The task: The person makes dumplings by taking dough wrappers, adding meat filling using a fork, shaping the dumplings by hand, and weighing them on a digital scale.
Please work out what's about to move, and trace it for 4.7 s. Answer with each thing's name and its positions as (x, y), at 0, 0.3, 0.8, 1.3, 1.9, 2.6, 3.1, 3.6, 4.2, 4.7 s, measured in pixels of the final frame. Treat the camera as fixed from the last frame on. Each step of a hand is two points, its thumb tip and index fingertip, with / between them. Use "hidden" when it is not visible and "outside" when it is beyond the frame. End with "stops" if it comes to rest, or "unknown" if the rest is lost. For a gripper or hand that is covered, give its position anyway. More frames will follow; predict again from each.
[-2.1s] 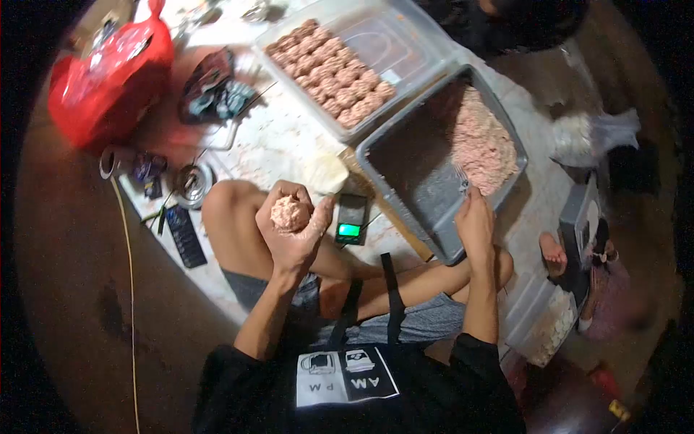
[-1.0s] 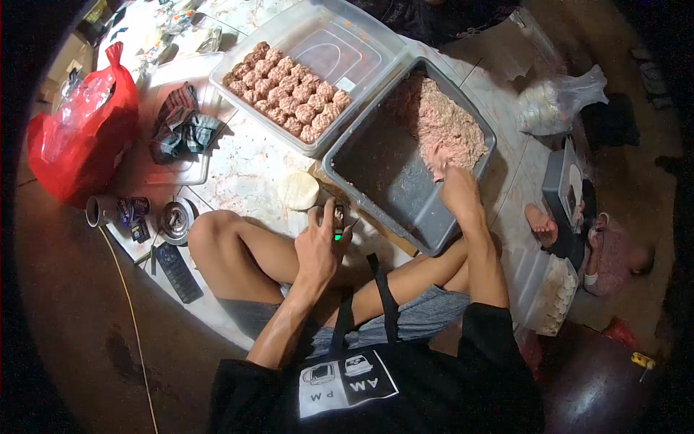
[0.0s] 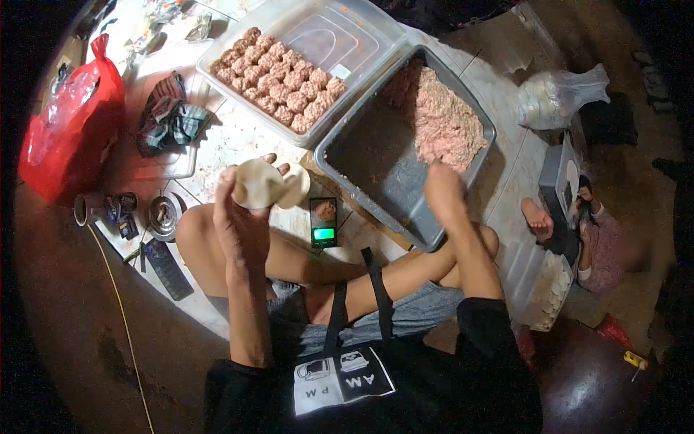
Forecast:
blue-handled metal fork: (433, 168) (432, 170) (433, 180) (429, 177) (422, 171) (387, 224) (353, 222) (334, 220) (360, 220) (382, 209)
dumpling in a round dough wrapper: (258, 183) (313, 202) (317, 209) (301, 193) (275, 209) (310, 201) (302, 209) (314, 207) (299, 217) (364, 271)
left hand: (235, 174)/(247, 163) (226, 186)/(233, 168) (308, 220)/(305, 195) (300, 223)/(305, 209) (263, 184)/(281, 186) (326, 189)/(326, 185) (281, 188)/(308, 187) (255, 191)/(318, 186) (245, 197)/(313, 194) (356, 249)/(361, 231)
right hand: (436, 175)/(436, 174) (432, 186)/(431, 184) (431, 195)/(431, 197) (443, 170)/(440, 166) (432, 189)/(426, 168) (405, 242)/(402, 232) (371, 235)/(363, 221) (348, 231)/(342, 219) (375, 228)/(372, 217) (366, 233)/(377, 236)

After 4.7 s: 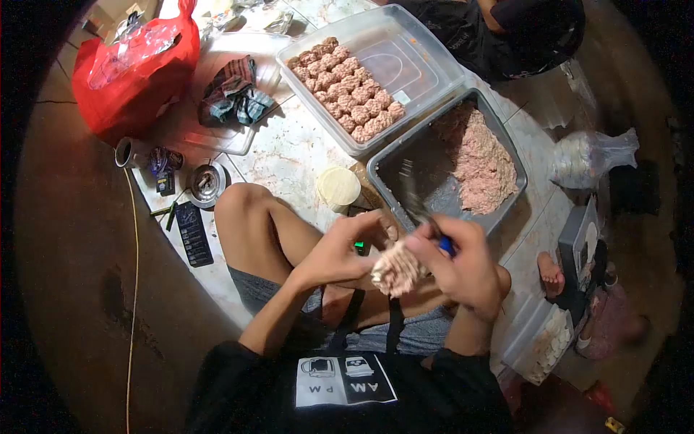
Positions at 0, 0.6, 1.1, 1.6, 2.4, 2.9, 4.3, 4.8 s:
blue-handled metal fork: (425, 217) (416, 263) (414, 262) (424, 246) (423, 253) (444, 239) (451, 198) (442, 201)
dumpling in a round dough wrapper: (396, 270) (388, 238) (371, 205) (389, 236) (351, 215) (362, 209) (307, 165) (265, 214)
left hand: (392, 251)/(398, 237) (409, 251)/(392, 232) (421, 241)/(390, 194) (402, 251)/(391, 226) (384, 229)/(361, 220) (374, 217)/(365, 207) (341, 176)/(326, 158) (287, 196)/(272, 198)
right hand: (410, 233)/(414, 241) (412, 256)/(402, 246) (428, 263)/(428, 246) (432, 259)/(433, 258) (433, 264)/(437, 259) (453, 245)/(452, 237) (455, 201)/(455, 196) (405, 210)/(403, 195)

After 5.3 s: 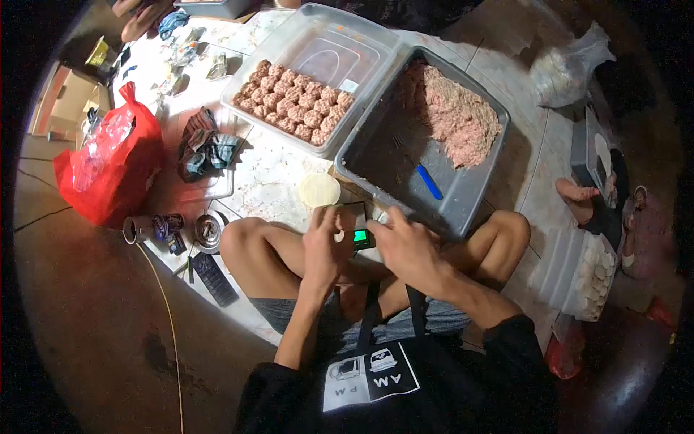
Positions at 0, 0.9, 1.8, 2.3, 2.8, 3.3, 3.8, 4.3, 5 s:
blue-handled metal fork: (419, 168) (419, 168) (382, 242) (395, 240) (448, 132) (450, 210) (425, 187) (406, 219) (411, 163)
dumpling in a round dough wrapper: (338, 234) (376, 229) (355, 229) (370, 236) (375, 232) (367, 219) (368, 217) (377, 220) (290, 237)
left hand: (346, 227)/(343, 208) (379, 237)/(359, 233) (345, 227)/(330, 231) (353, 236)/(344, 223) (371, 238)/(354, 223) (373, 225)/(364, 205) (364, 228)/(348, 222) (366, 240)/(358, 220) (287, 226)/(273, 247)
right hand: (385, 241)/(376, 225) (407, 164)/(422, 148) (400, 236)/(400, 228) (406, 242)/(405, 234) (460, 137)/(458, 129) (447, 210)/(435, 193) (431, 207)/(416, 182) (421, 235)/(402, 222) (365, 218)/(360, 206)

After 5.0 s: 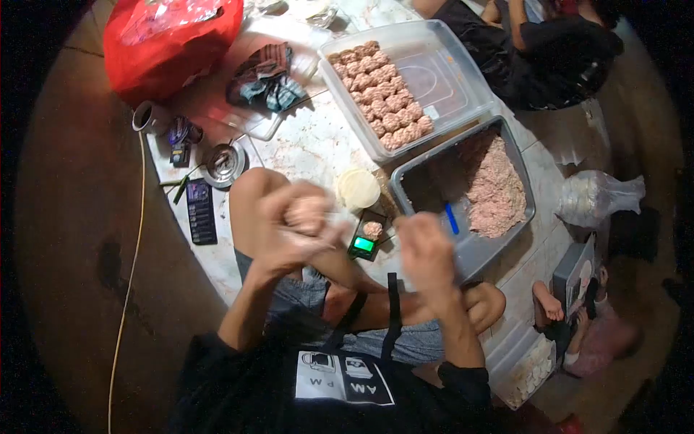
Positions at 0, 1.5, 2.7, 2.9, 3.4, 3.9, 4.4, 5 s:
blue-handled metal fork: (448, 212) (448, 212) (459, 215) (451, 217) (456, 210) hidden hidden (451, 196)
open-topped meat dumpling: (372, 230) (428, 104) (439, 118) stops
dumpling in a round dough wrapper: (307, 214) (332, 214) (451, 115) stops
dumpling in a round dough wrapper: hidden hidden hidden hidden (365, 205) hidden hidden (363, 183)
left hand: (358, 216)/(330, 227) (320, 176)/(322, 146) (396, 246)/(391, 243) (399, 248)/(393, 242) (378, 211)/(366, 201) (366, 194)/(361, 190) (379, 198)/(371, 190) (356, 168)/(352, 174)
right hand: (401, 238)/(401, 225) (432, 91)/(440, 89) (460, 212)/(464, 202) (452, 220)/(456, 208) (445, 220)/(454, 210) (433, 216)/(444, 204) (440, 205)/(445, 198) (459, 212)/(461, 202)

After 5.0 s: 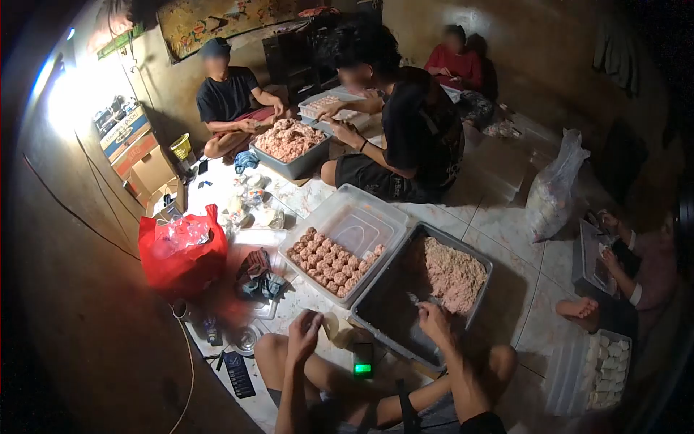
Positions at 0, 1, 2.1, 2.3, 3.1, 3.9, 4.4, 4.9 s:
blue-handled metal fork: (419, 303) hidden (365, 363) (370, 363) (402, 284) (358, 347) (348, 356) (379, 341)
dumpling in a round dough wrapper: (329, 323) (326, 342) (361, 357) (351, 353) (345, 352) (356, 341) (348, 353) (348, 359)
left hand: (319, 316)/(320, 320) (325, 336)/(333, 330) (332, 344)/(367, 344) (319, 343)/(353, 338) (328, 338)/(350, 338) (328, 328)/(362, 325) (312, 340)/(353, 336) (319, 338)/(358, 338)
right hand: (422, 310)/(421, 303) (423, 287)/(425, 280) (385, 371)/(380, 363) (397, 373)/(392, 363) (420, 291)/(420, 284) (382, 355)/(379, 346) (375, 365)/(371, 359) (386, 346)/(393, 348)

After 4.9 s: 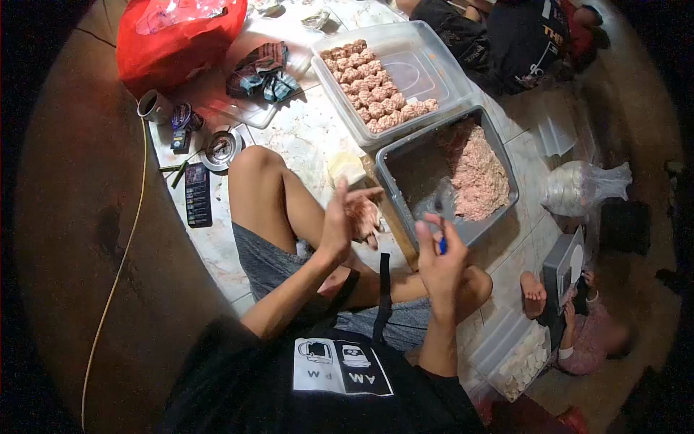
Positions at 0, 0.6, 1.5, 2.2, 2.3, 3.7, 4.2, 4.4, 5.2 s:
blue-handled metal fork: (439, 222) (426, 241) (443, 261) (458, 268) (429, 255) (412, 240) (456, 225) (430, 194) (472, 197)
dumpling in a round dough wrapper: (362, 218) (398, 226) (400, 232) (394, 218) (405, 222) (394, 205) (311, 184) (352, 171) (366, 198)
left hand: (339, 177)/(382, 195) (419, 233)/(407, 218) (431, 256)/(421, 224) (436, 252)/(420, 227) (433, 248)/(419, 229) (417, 202)/(405, 184) (356, 177)/(339, 172) (377, 176)/(361, 182) (381, 210)/(375, 196)
right hand: (421, 225)/(422, 228) (435, 247)/(428, 239) (438, 276)/(439, 267) (456, 272)/(452, 275) (426, 271)/(428, 265) (424, 256)/(423, 254) (463, 230)/(462, 236) (436, 198)/(436, 197) (471, 204)/(475, 199)

